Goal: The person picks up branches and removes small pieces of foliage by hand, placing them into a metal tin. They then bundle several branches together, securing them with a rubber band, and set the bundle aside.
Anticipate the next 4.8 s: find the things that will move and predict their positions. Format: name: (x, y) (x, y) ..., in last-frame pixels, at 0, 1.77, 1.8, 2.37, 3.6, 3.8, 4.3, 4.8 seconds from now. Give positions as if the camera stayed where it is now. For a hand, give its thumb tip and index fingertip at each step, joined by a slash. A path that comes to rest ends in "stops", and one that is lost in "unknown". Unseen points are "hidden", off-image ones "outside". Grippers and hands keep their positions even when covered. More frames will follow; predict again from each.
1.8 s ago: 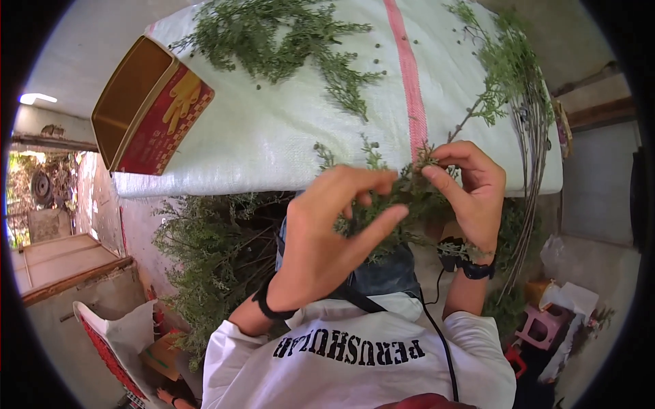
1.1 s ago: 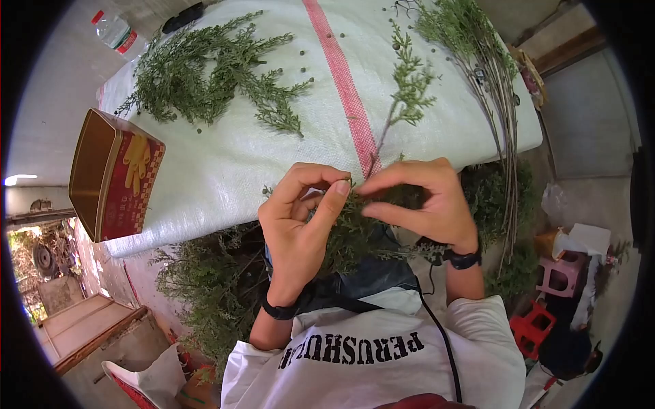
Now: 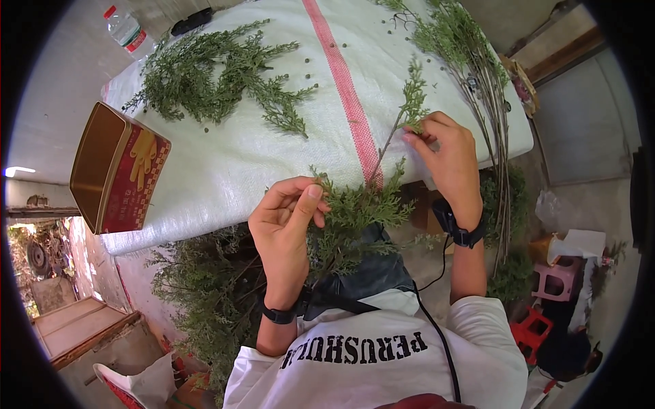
long cypress branch with berries: (363, 196) (358, 221) (358, 221) (360, 222) (359, 228) (353, 228) (352, 253) (347, 284)
left hand: (309, 189)/(313, 181) (381, 214)/(379, 208) (380, 214)/(378, 208) (377, 211)/(375, 201) (376, 295)/(379, 276) (341, 273)/(342, 254) (328, 275)/(331, 258) (334, 306)/(325, 294)
right hand: (413, 138)/(419, 129) (401, 204)/(398, 192) (401, 204)/(398, 192) (391, 204)/(390, 191) (408, 188)/(400, 185) (394, 196)/(382, 185) (389, 213)/(376, 203) (397, 238)/(385, 228)

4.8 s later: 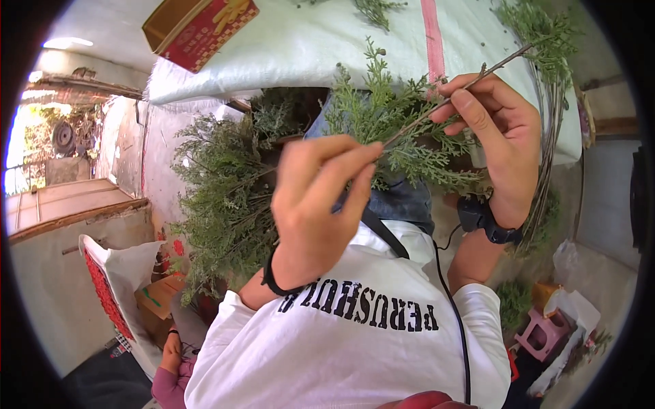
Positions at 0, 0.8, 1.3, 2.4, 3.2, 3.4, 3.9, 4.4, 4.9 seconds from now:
long cypress branch with berries: (394, 138) (357, 139) (341, 156) (397, 138) (394, 133) (394, 134) (394, 139) (390, 135) (385, 129)
small green cypress sprig: hidden hidden (376, 15) (465, 36) (424, 129) (423, 129) (424, 132) (417, 125) (343, 17)
left hand: (368, 172)/(366, 144) (355, 155)/(350, 150) (339, 182)/(322, 171) (374, 157)/(367, 149) (384, 139)/(384, 128) (385, 140)/(384, 130) (388, 146)/(386, 138) (381, 145)/(380, 140) (372, 139)/(374, 134)
right hand: (457, 96)/(446, 91) (449, 18)/(426, 4) (398, 16)/(388, 11) (468, 25)/(459, 19) (407, 134)/(407, 118) (408, 133)/(407, 118) (409, 138)/(403, 123) (405, 125)/(399, 111) (358, 2)/(382, 3)

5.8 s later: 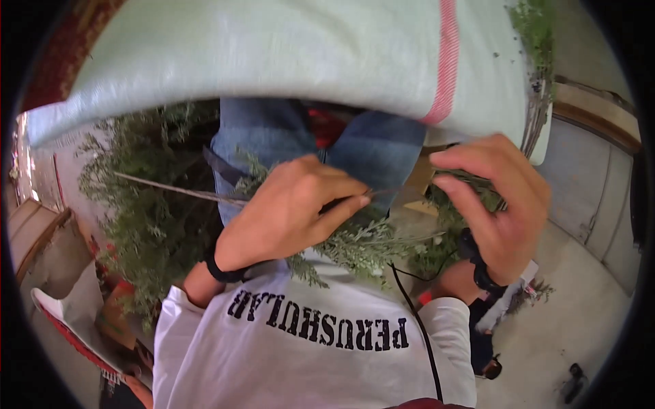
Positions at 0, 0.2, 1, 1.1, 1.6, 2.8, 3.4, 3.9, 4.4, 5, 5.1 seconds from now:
long cypress branch with berries: (363, 210) (356, 214) (354, 227) (354, 226) (350, 216) (316, 202) (232, 157) (282, 186) (333, 230) (343, 231) (343, 233)
small green cypress sprig: (473, 184) (429, 181) (412, 207) (411, 209) (413, 192) (387, 149) (154, 42) hidden hidden hidden hidden
left hand: (360, 203)/(359, 196) (358, 206)/(357, 198) (354, 222)/(348, 220) (354, 219)/(347, 218) (342, 210)/(331, 208) (318, 185)/(313, 177) (222, 142)/(230, 130) (296, 160)/(300, 150) (364, 222)/(363, 213) (369, 227)/(368, 219) (369, 229)/(367, 220)
right hand: (454, 170)/(456, 147) (405, 181)/(404, 166) (390, 211)/(388, 198) (389, 215)/(386, 203) (393, 203)/(389, 187) (432, 171)/(429, 130) unknown

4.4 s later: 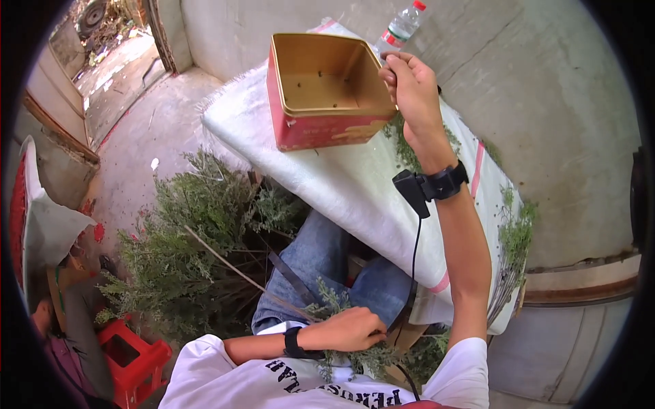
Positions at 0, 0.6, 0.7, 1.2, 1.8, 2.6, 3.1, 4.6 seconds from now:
long cypress branch with berries: (358, 337) (361, 343) (360, 343) (359, 347) (353, 347) (361, 342) (367, 338) (390, 334)
small green cypress sprig: hidden hidden hidden hidden hidden (440, 156) (443, 159) (424, 324)
left hand: (383, 335)/(381, 332) (381, 342)/(379, 339) (381, 343)/(378, 340) (382, 352)/(377, 349) (376, 350)/(369, 349) (377, 336)/(372, 335) (380, 332)/(377, 329) (393, 328)/(390, 323)
right hand: (388, 54)/(378, 55) (370, 56)/(368, 60) (370, 58)/(371, 61) (282, 226)/(266, 204) (297, 254)/(282, 238) (456, 168)/(463, 167) (455, 169)/(455, 161) (408, 325)/(413, 316)

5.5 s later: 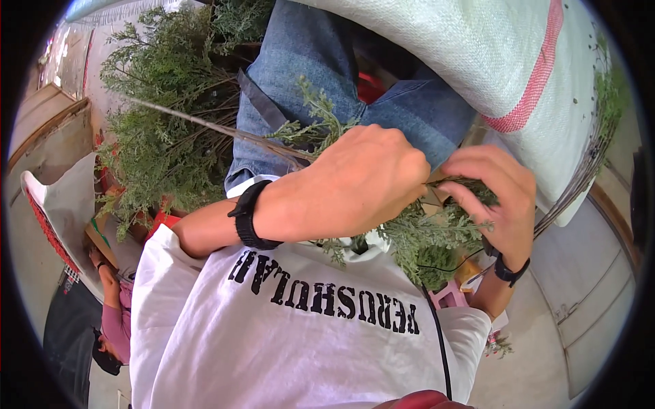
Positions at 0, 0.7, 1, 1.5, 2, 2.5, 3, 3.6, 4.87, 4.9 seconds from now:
long cypress branch with berries: (404, 199) (414, 180) (412, 178) (403, 180) (414, 156) (453, 150) (479, 158) (472, 156) (454, 147) (454, 146)
small green cypress sprig: (471, 188) (473, 186) (476, 183) (547, 205) (605, 228) (581, 223) (522, 167) (507, 162) (489, 156) (489, 156)
left hand: (407, 187)/(398, 180) (417, 184)/(428, 170) (414, 181)/(429, 164) (406, 175)/(418, 162) (399, 158)/(407, 148) (443, 141)/(465, 121) (489, 160)/(476, 177) (486, 150)/(473, 181) (464, 141)/(463, 170) (463, 140)/(463, 168)
right hand: (445, 190)/(453, 170) (462, 214)/(464, 190) (456, 221)/(458, 188) (449, 193)/(444, 162) (596, 185)/(609, 178) (584, 214)/(592, 203) (516, 148)/(517, 130) (505, 144)/(504, 127) (480, 141)/(478, 130) (480, 140)/(478, 129)

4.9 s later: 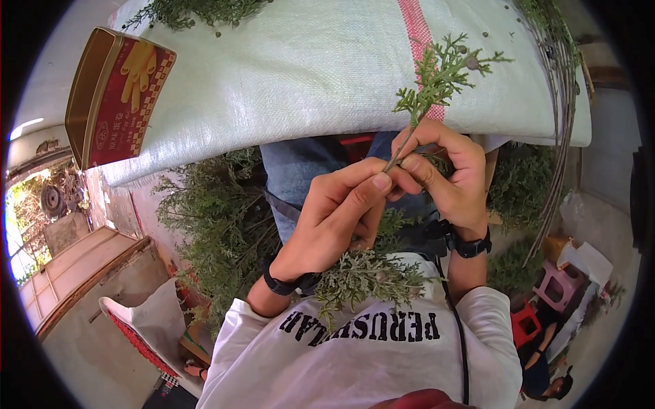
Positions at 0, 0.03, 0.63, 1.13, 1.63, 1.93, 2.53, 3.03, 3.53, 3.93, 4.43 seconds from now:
long cypress branch with berries: (385, 179) (385, 179) (378, 175) (380, 174) (387, 210) (388, 208) (384, 195) (372, 201) (390, 206) (390, 208) (392, 225)
small green cypress sprig: (435, 158) (435, 159) (428, 160) (430, 161) hidden hidden hidden outside hidden hidden hidden
small green cypress sprig: hidden hidden hidden hidden hidden hidden hidden hidden outside outside (432, 200)
left hand: (381, 174)/(408, 188) (380, 173)/(407, 187) (373, 171)/(398, 185) (379, 173)/(399, 190) (401, 209)/(409, 207) (393, 236)/(388, 207) (376, 217)/(373, 198) (355, 213)/(363, 202) (371, 213)/(380, 201) (370, 218)/(374, 204) (385, 223)/(384, 212)
right hand: (404, 160)/(400, 152) (403, 159)/(399, 152) (396, 160)/(394, 151) (397, 165)/(399, 159) (418, 183)/(421, 173) (445, 167)/(449, 156) (426, 134)/(416, 107) outside outside outside (423, 211)/(409, 195)

